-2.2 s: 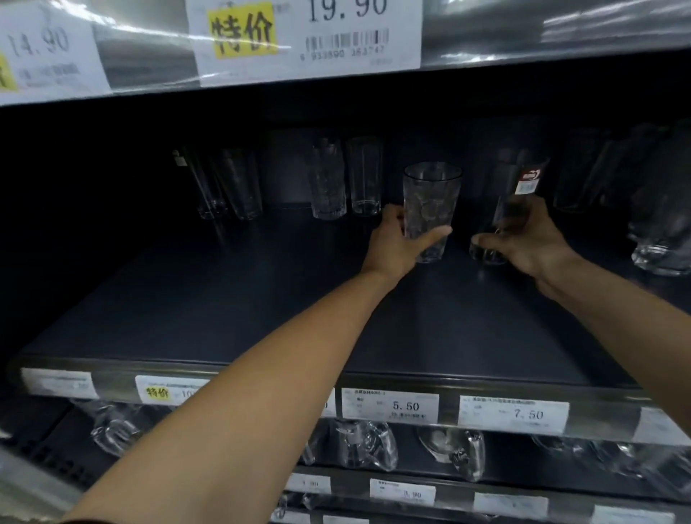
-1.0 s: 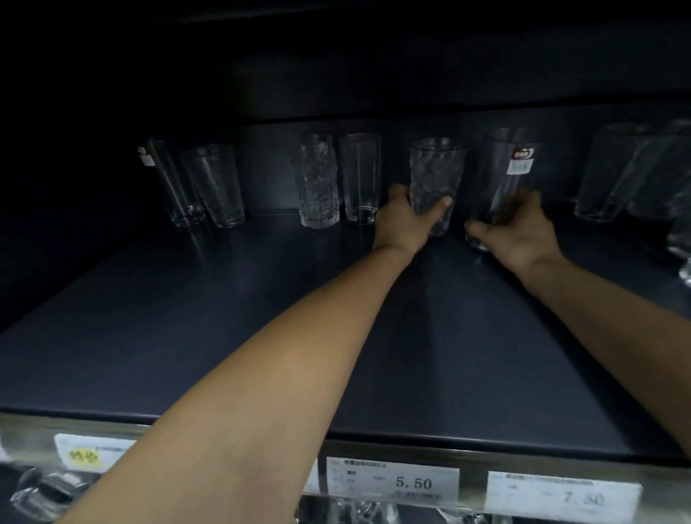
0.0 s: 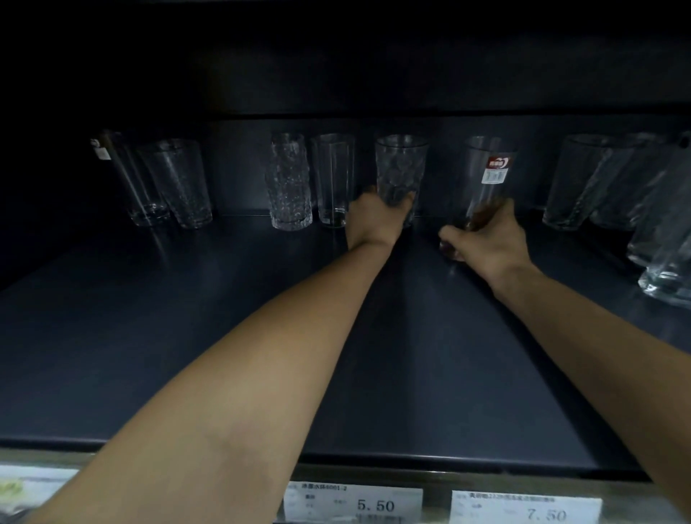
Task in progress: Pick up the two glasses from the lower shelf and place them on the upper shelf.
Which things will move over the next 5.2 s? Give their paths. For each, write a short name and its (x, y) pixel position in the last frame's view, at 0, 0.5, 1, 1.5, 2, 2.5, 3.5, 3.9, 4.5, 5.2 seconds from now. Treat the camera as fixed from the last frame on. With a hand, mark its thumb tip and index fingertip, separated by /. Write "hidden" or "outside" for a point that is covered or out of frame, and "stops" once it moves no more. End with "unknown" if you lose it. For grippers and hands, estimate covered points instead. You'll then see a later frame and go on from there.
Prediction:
diamond-patterned glass tumbler: (399, 179) (388, 180) stops
tall glass with barcode label: (476, 198) (478, 197) (478, 198) (478, 195) (374, 199) (88, 231) (68, 196) (69, 192) (76, 191) (79, 190)
left hand: (414, 190)/(391, 198) (402, 191)/(382, 206) (398, 193)/(371, 203) (392, 259)/(369, 243) (62, 346)/(99, 299) (51, 349)/(69, 298) (46, 343)/(58, 295) stops
right hand: (437, 232)/(472, 210) (442, 228)/(475, 208) (441, 230)/(473, 210) (441, 232)/(472, 213) (359, 249)/(391, 231) (127, 281)/(160, 246) (79, 233)/(130, 206) (80, 231)/(138, 206) (88, 225)/(139, 215) (89, 224)/(143, 213)

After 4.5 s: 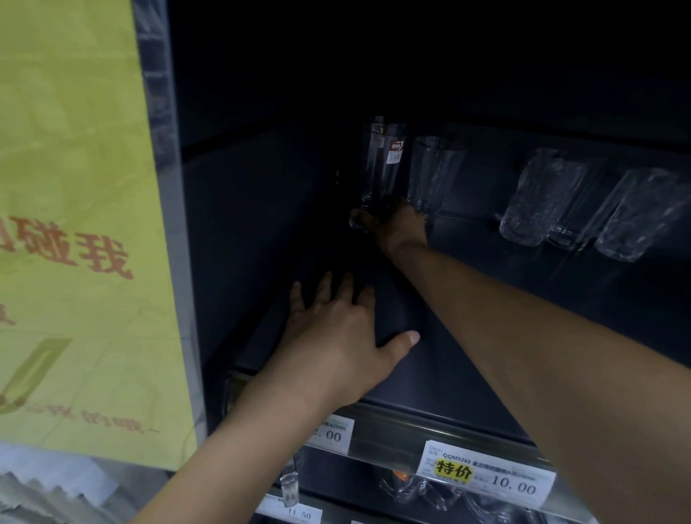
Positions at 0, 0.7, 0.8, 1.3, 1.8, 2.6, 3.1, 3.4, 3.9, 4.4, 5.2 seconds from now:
left hand: (413, 330)/(369, 277) (412, 329)/(370, 277) (412, 328)/(370, 276) (413, 328)/(368, 277) (412, 328)/(369, 278) outside unknown
right hand: (352, 208)/(378, 204) (350, 207)/(380, 202) (350, 206)/(377, 207) (353, 206)/(374, 214) (367, 212)/(378, 215) outside unknown

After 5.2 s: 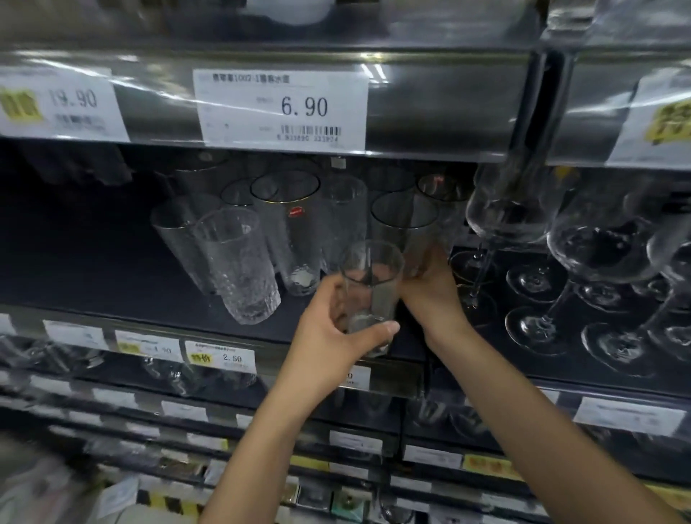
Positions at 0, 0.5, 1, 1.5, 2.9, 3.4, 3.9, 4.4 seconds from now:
octagonal clear glass: (370, 297) (257, 322) outside outside outside outside outside outside
short hammered gold-rimmed glass: (404, 240) (396, 276) outside outside outside outside outside outside
left hand: (393, 327)/(370, 282) (300, 349)/(260, 283) outside outside outside outside outside outside
right hand: (371, 266)/(397, 244) (356, 313)/(392, 258) outside/(22, 347) outside outside outside outside outside

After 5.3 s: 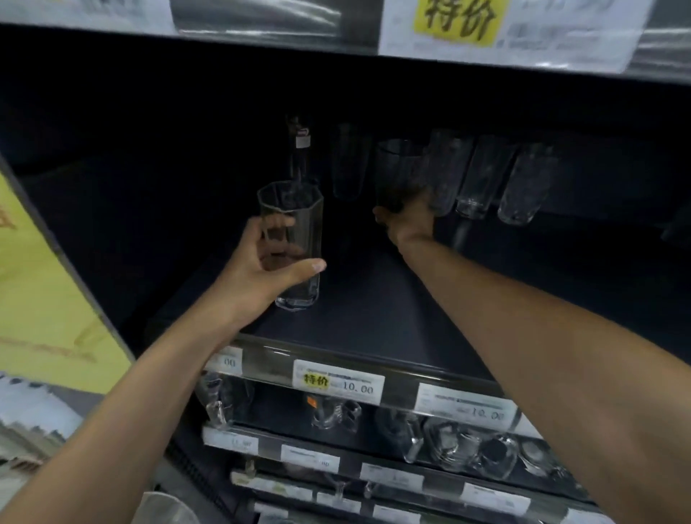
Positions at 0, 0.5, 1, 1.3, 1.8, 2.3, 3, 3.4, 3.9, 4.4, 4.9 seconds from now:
octagonal clear glass: (293, 244) (285, 241) (278, 238) (275, 237) (274, 238) (274, 239) (272, 241) (322, 256) (495, 248) (509, 207) (501, 195)
short hammered gold-rimmed glass: (398, 182) (398, 173) stops
left hand: (323, 266)/(296, 222) (318, 264)/(295, 223) (312, 264)/(293, 223) (310, 265)/(292, 223) (308, 264)/(291, 224) (309, 266)/(292, 227) (309, 266)/(286, 224) (350, 287)/(334, 238) (516, 266)/(477, 225) (524, 215)/(482, 198) (512, 206)/(472, 190)
right hand: (374, 207)/(409, 192) (375, 193)/(417, 180) (377, 194)/(414, 182) (379, 193)/(409, 183) (384, 195)/(405, 186) (389, 198)/(407, 193) (393, 205)/(404, 200) (432, 265)/(427, 249) (536, 299)/(526, 268) stops

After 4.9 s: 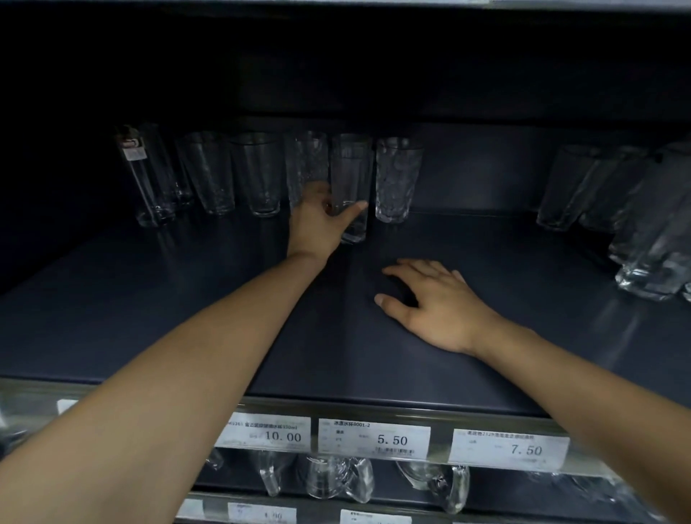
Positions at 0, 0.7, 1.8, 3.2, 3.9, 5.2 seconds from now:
left hand: (364, 203)/(330, 190) (354, 199)/(334, 199) (318, 233)/(325, 235) unknown
right hand: (376, 294)/(381, 264) (376, 296)/(380, 264) (388, 286)/(397, 268) unknown

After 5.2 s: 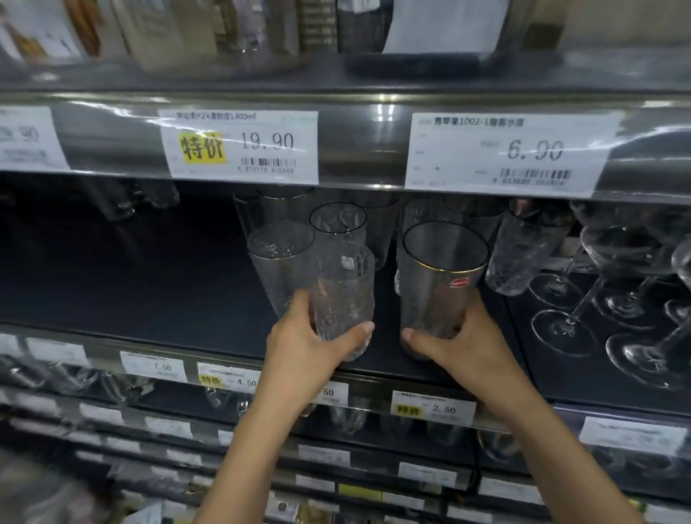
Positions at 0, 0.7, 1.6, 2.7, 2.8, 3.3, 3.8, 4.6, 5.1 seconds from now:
bark-textured glass tumbler: (343, 301) (191, 401) outside outside outside outside outside outside (27, 211)
tall gold-rimmed glass with red sticker: (437, 290) (319, 375) outside outside outside outside outside (21, 249) (75, 223)
left hand: (372, 326)/(336, 304) (197, 406)/(202, 358) outside outside outside outside outside outside (24, 219)/(28, 200)
right hand: (401, 333)/(428, 293) (338, 389)/(298, 362) outside outside outside outside outside (23, 250)/(70, 231) (70, 240)/(113, 214)

